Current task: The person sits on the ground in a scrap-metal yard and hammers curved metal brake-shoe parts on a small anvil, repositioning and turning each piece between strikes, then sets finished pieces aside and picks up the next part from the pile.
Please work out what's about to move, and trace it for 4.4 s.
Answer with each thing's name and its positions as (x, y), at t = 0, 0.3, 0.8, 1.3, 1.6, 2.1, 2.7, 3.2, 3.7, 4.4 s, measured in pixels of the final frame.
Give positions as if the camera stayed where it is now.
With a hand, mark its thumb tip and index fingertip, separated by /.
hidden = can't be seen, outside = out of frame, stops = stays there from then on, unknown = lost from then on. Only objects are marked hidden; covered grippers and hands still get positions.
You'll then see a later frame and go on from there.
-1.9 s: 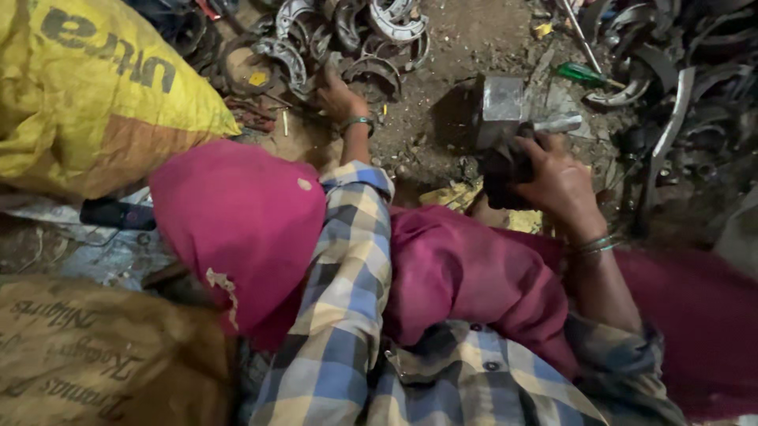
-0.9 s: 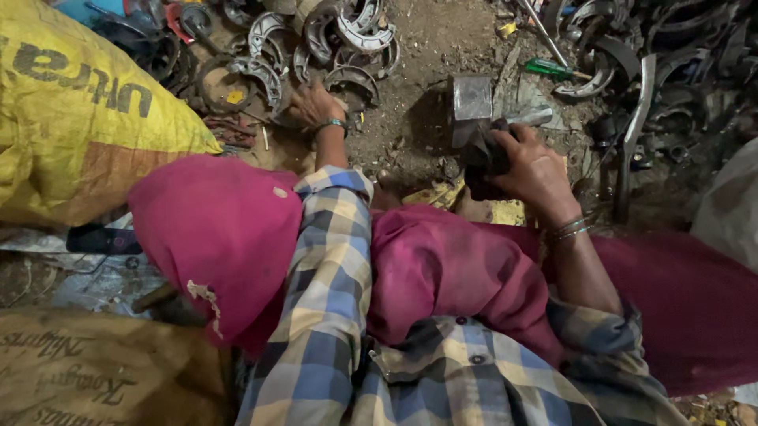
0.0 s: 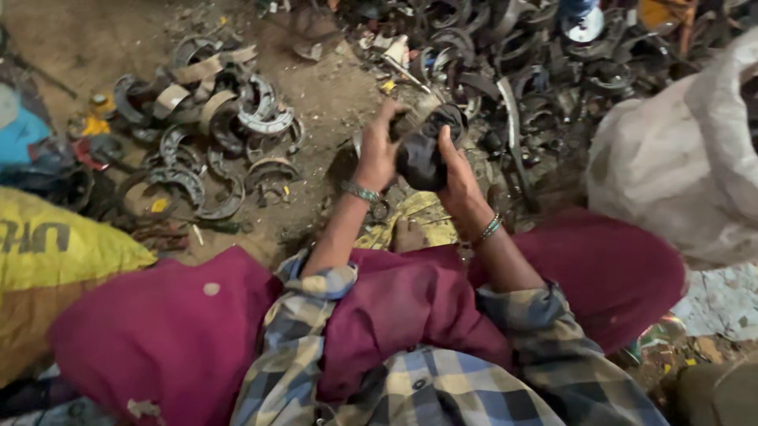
wooden-handled steel hammer: (421, 151) (421, 151) (421, 151) (421, 151) hidden hidden hidden hidden hidden (440, 181)
dark rag: (426, 154) (447, 160) (472, 149) (451, 143) (437, 137) (411, 136) (388, 138) (397, 148) (391, 151) (338, 191)
curved metal brake shoe: (423, 109) (468, 110) (474, 108) (486, 106) (460, 119) (433, 119) (420, 117) (432, 140) (425, 136) (345, 163)
left hand: (410, 131)/(408, 109) (429, 157)/(451, 133) (424, 186)/(430, 165) (430, 140)/(439, 123) (400, 123)/(407, 112) (432, 150)/(413, 108) (408, 147)/(396, 117) (417, 165)/(411, 131) (405, 162)/(396, 134) (354, 185)/(332, 164)
right hand: (445, 131)/(419, 137) (449, 145)/(450, 128) (454, 144)/(467, 115) (472, 125)/(463, 116) (417, 161)/(426, 133) (400, 174)/(414, 134) (417, 149)/(424, 123) (428, 147)/(438, 114) (416, 154)/(426, 124) (437, 165)/(445, 151)

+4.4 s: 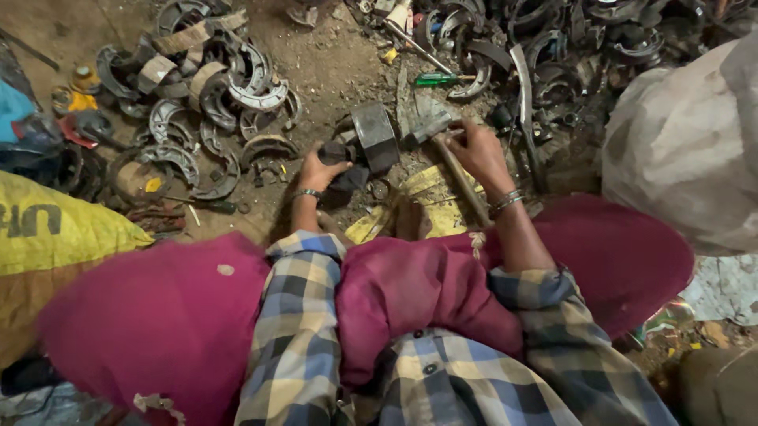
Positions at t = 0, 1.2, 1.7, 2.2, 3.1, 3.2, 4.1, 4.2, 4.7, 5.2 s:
wooden-handled steel hammer: (448, 156) (443, 148) (440, 137) (405, 129) (444, 72) (383, 131) (405, 132) (436, 106) (415, 127) (379, 133)
dark rag: (341, 166) (354, 151) (356, 146) (361, 145) stops
curved metal brake shoe: (348, 136) (359, 132) (361, 127) (366, 126) stops
left hand: (358, 160)/(334, 138) (360, 153)/(342, 128) (362, 151)/(345, 127) (364, 147)/(348, 122) (368, 146)/(348, 113) (365, 141)/(349, 111) (345, 133)/(342, 111) (345, 134)/(342, 115) (365, 143)/(348, 114) (368, 140)/(351, 106)
right hand: (444, 139)/(453, 124) (432, 157)/(462, 143) (434, 144)/(454, 136) (408, 146)/(415, 140) (448, 97)/(449, 84) (394, 132)/(408, 126) (398, 134)/(420, 117) (429, 112)/(442, 108) (417, 139)/(421, 130) (383, 142)/(402, 137)

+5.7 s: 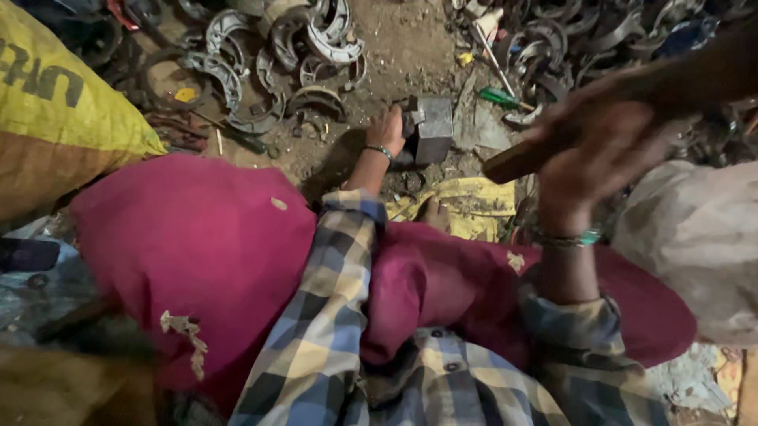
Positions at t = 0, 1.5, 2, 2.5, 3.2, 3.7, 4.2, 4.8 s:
wooden-handled steel hammer: (640, 104) (550, 88) (657, 69) (481, 111) (419, 146) (415, 143) stops
dark rag: (405, 133) (407, 131) (406, 131) (400, 138) (376, 137) stops
left hand: (405, 135)/(400, 99) (400, 129)/(398, 103) (401, 131)/(399, 105) (405, 128)/(403, 115) (382, 147)/(373, 119) stops
right hand: (606, 119)/(624, 88) (510, 78)/(512, 66) (713, 62)/(713, 13) (453, 129)/(462, 137) (410, 159)/(427, 168) (407, 159)/(421, 169) stops

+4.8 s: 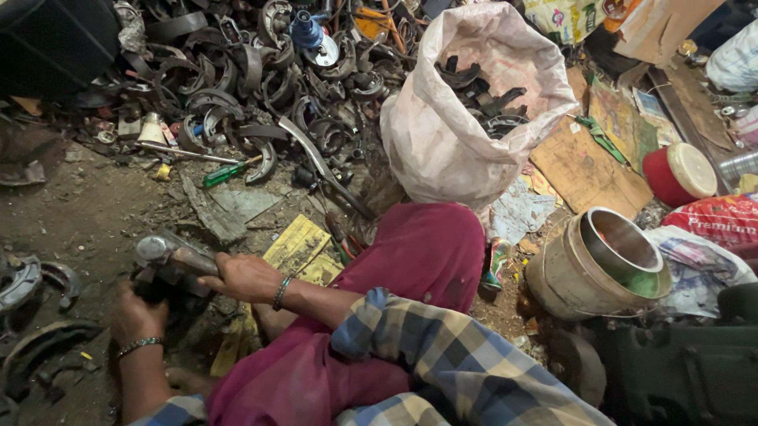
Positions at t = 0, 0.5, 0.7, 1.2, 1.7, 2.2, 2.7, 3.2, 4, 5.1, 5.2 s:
wooden-handled steel hammer: (192, 260) (192, 260) (191, 260) (189, 262) (188, 263) (189, 263) (191, 262) (197, 258) (188, 226) (195, 214) (192, 176)
dark rag: (154, 290) (153, 291) (153, 291) (152, 291) (151, 293) (152, 292) (154, 293) (169, 281) (173, 266) stops
left hand: (171, 293)/(133, 276) (171, 294)/(131, 276) (171, 292)/(133, 277) (171, 296)/(132, 280) (170, 297)/(131, 279) (169, 297)/(129, 276) (171, 294)/(131, 274) (176, 289)/(127, 266) (167, 268)/(132, 252) (157, 261)/(117, 245) (162, 265)/(118, 246)
right hand: (201, 281)/(225, 269) (201, 283)/(226, 270) (201, 282)/(226, 270) (200, 283)/(224, 271) (199, 284)/(223, 273) (199, 282)/(224, 272) (194, 282)/(220, 268) (191, 284)/(206, 260) (181, 248)/(196, 241) (178, 245)/(205, 241) (182, 205)/(199, 199)

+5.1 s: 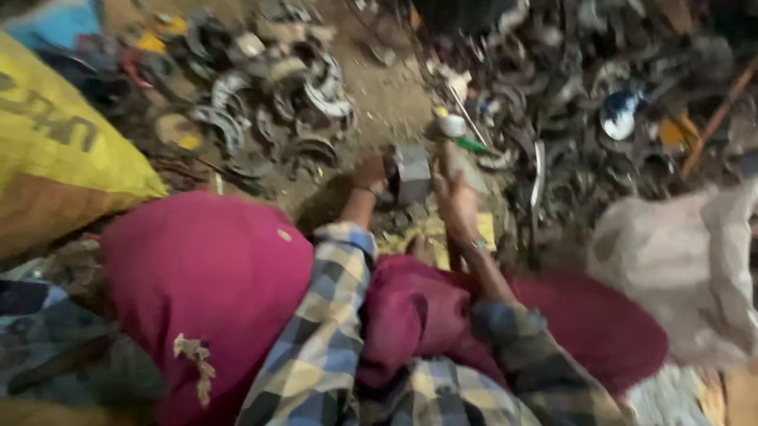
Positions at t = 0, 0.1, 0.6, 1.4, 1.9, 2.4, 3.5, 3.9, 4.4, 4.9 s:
wooden-handled steel hammer: (451, 160) (484, 137) (430, 171) (455, 181) (611, 115) (560, 84) (437, 159) (478, 151) (521, 149) (446, 160)
dark rag: (388, 175) (389, 174) (387, 176) (384, 178) (384, 172) (386, 172) (382, 174) (373, 180) (381, 180) (382, 175)
curved metal brake shoe: (397, 158) (397, 158) hidden hidden (392, 158) (395, 157) (391, 159) (379, 165) (389, 164) (389, 160)
left hand: (387, 167)/(380, 138) (387, 171)/(381, 139) (382, 167)/(376, 132) (383, 154)/(382, 135) (378, 171)/(374, 143) (381, 169)/(376, 142) (376, 172)/(374, 150) (374, 176)/(370, 155) (380, 179)/(377, 157) (385, 174)/(382, 150)
right hand: (426, 168)/(434, 180) (463, 147)/(468, 153) (422, 177)/(440, 177) (438, 167)/(452, 176) (597, 106)/(602, 88) (525, 95)/(523, 100) (463, 167)/(473, 165) (466, 163)/(466, 174) (502, 171)/(502, 166) (434, 178)/(441, 189)

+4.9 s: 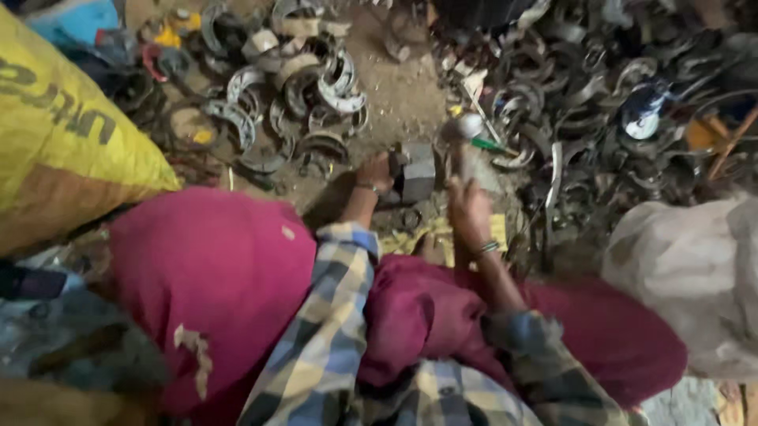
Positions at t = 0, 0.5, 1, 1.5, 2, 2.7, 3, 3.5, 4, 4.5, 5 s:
wooden-handled steel hammer: (459, 160) (433, 171) (475, 191) hidden hidden (465, 229) stops
dark rag: (394, 173) (389, 180) (385, 180) (383, 184) (389, 183) (391, 182) (388, 186) (377, 209) (363, 200) (419, 166) (477, 186)
curved metal brake shoe: (402, 159) (397, 161) (400, 159) (409, 156) (415, 164) outside hidden hidden hidden hidden hidden
dark brake lining piece: hidden hidden hidden (385, 160) (390, 157) (392, 158) (389, 161) (409, 193) hidden hidden hidden
left hand: (397, 172)/(394, 148) (394, 180)/(390, 148) (402, 184)/(391, 149) (401, 184)/(387, 161) (404, 184)/(388, 166) (405, 182)/(387, 155) (403, 185)/(388, 155) (391, 218)/(410, 199) (361, 204)/(368, 191) (426, 180)/(430, 168) (385, 127)/(379, 120)
right hand: (447, 178)/(454, 189) (431, 180)/(441, 191) (468, 189)/(480, 195) (408, 164)/(400, 147) (412, 172)/(409, 162) outside (423, 171)/(418, 154) (408, 202)/(411, 180) (694, 205)/(731, 214) (429, 191)/(471, 146) (462, 188)/(485, 158)

